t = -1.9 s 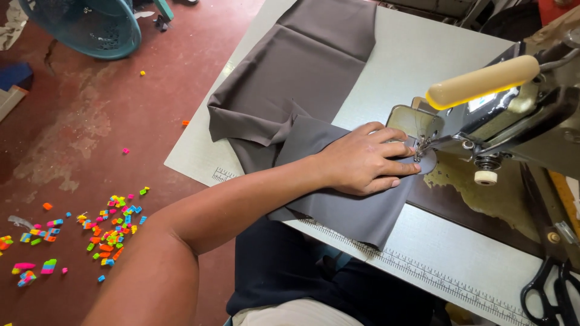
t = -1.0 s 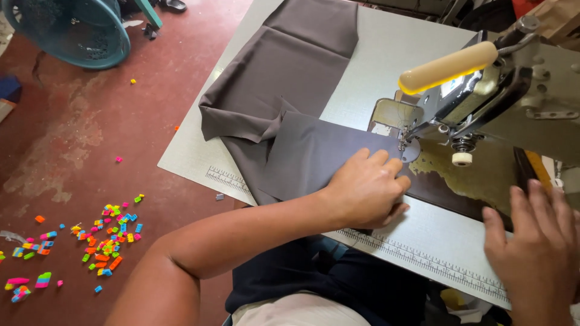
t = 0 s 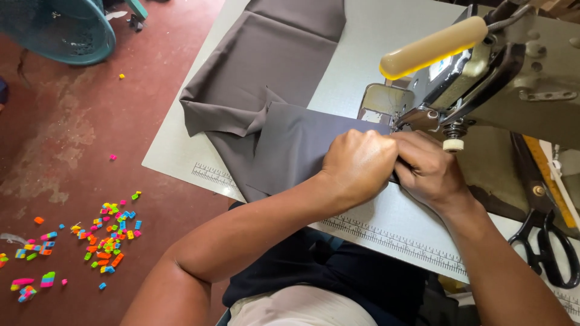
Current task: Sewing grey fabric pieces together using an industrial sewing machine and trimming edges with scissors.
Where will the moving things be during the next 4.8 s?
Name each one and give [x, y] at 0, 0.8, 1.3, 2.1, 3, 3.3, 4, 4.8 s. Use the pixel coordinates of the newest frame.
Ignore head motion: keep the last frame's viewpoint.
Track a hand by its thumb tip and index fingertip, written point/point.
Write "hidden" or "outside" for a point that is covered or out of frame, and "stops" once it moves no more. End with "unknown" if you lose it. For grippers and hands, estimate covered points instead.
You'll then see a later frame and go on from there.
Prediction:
grey fabric piece: [270, 113] [273, 117] [288, 124] [295, 115] [312, 127] [317, 126] [324, 125] [313, 118]
left hand: [373, 160]/[375, 159] [367, 158]/[371, 164] [374, 165]/[371, 162] [373, 156]/[393, 149] [370, 155]/[370, 171] [378, 153]/[371, 165] [390, 156]/[370, 172] [396, 181]/[373, 165]
right hand: [388, 149]/[387, 161] [391, 155]/[383, 157] [388, 164]/[384, 166] [388, 169]/[387, 167] [395, 155]/[391, 154] [399, 155]/[399, 158] [397, 152]/[398, 158] [399, 163]/[394, 164]

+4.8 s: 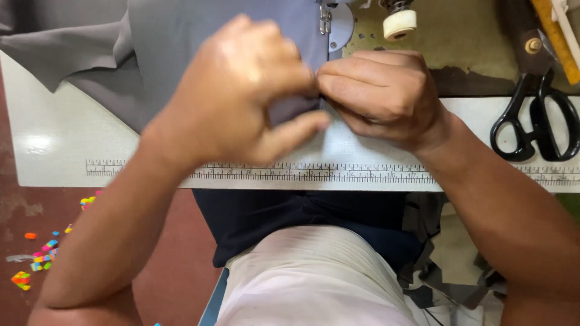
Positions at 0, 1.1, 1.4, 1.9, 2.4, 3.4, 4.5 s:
grey fabric piece: [154, 54] [151, 33] [166, 50] [179, 36] [176, 35] [166, 55] [161, 35]
right hand: [322, 84]/[319, 85] [322, 64]/[318, 63] [333, 58]/[325, 68] [324, 55]/[321, 62] [323, 57]/[321, 63] [320, 67]/[317, 78] [305, 90]/[314, 95]

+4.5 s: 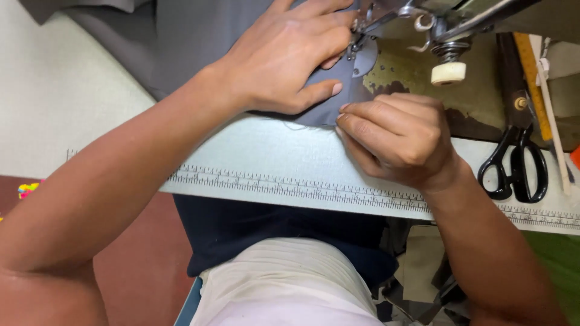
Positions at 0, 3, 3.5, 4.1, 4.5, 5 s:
grey fabric piece: [195, 36] outside [135, 34] [60, 119] [81, 177] [148, 170]
black tailor's scissors: [520, 109] [520, 109] [520, 109] [514, 121] [513, 132] [258, 252]
left hand: [338, 92]/[322, 62] [340, 34]/outside unknown

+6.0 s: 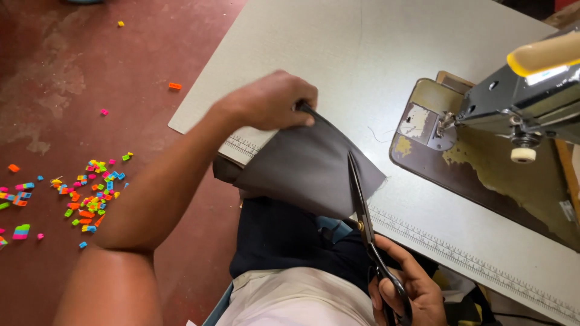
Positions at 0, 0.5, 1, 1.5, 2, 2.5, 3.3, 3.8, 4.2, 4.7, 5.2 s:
grey fabric piece: [304, 168] [308, 169] [296, 163] [306, 165] [325, 168] [332, 145] [412, 220] [329, 183] [338, 191] [341, 186] [337, 180]
black tailor's scissors: [362, 228] [366, 223] [320, 174] [350, 188] [551, 230] [558, 227] stops
left hand: [310, 122]/[304, 118] [302, 99]/[298, 113] [301, 98]/[295, 113] [303, 120]/[301, 124] [352, 119]/[345, 122] unknown
right hand: [381, 278]/[376, 237] [387, 279]/[377, 234] [346, 212]/[333, 183] [357, 242]/[363, 197] [530, 277]/[545, 254] [341, 200]/[351, 178] [337, 258]/[357, 259] [348, 264]/[345, 242] [406, 268]/[393, 262] [395, 261]/[403, 279] [407, 261]/[425, 226]

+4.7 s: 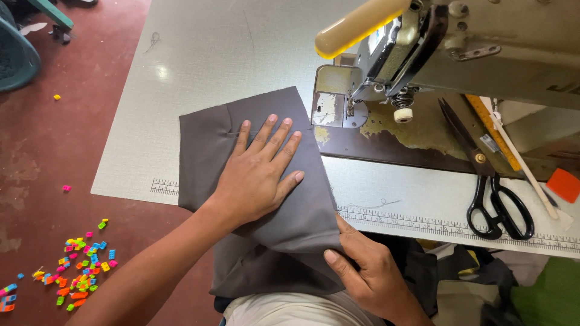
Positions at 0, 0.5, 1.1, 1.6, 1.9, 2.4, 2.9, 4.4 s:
grey fabric piece: [263, 195] [261, 189] [261, 181] [269, 187] [275, 176] [275, 176] [280, 175] [276, 173]
left hand: [302, 174]/[300, 133] [319, 185]/[313, 139] [323, 180]/[316, 130] [332, 141]/[333, 123] [309, 105]/[312, 83] [309, 123]/[305, 119] [314, 117]/[306, 117] [340, 165]/[335, 136]
right hand: [329, 251]/[343, 265] [342, 246]/[349, 207] [363, 258]/[364, 198] [334, 231]/[329, 203] [334, 229]/[331, 199] [329, 229]/[331, 199] [327, 234]/[333, 200] [379, 249]/[374, 238]

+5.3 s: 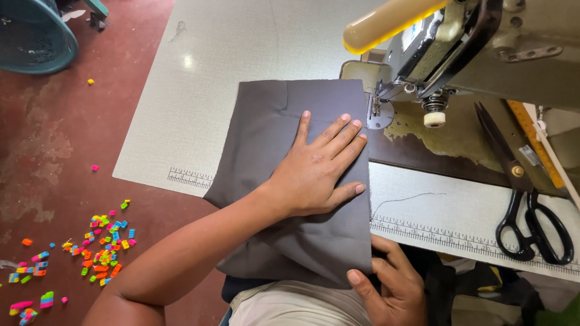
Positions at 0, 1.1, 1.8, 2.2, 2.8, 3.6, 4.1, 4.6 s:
grey fabric piece: [295, 181] [296, 180] [296, 179] [298, 180] [306, 171] [304, 179] stops
left hand: [363, 187]/[363, 138] [365, 184]/[363, 137] [369, 180]/[365, 134] [367, 178]/[365, 137] [362, 176]/[360, 146] [361, 163]/[361, 148] [341, 125]/[348, 128] [342, 115]/[346, 123]
right hand: [352, 271]/[353, 269] [359, 264]/[360, 267] [359, 269]/[357, 266] [363, 267]/[361, 265] [368, 265]/[375, 272] [374, 266]/[375, 272] [375, 266]/[376, 273] [374, 267]/[383, 277]

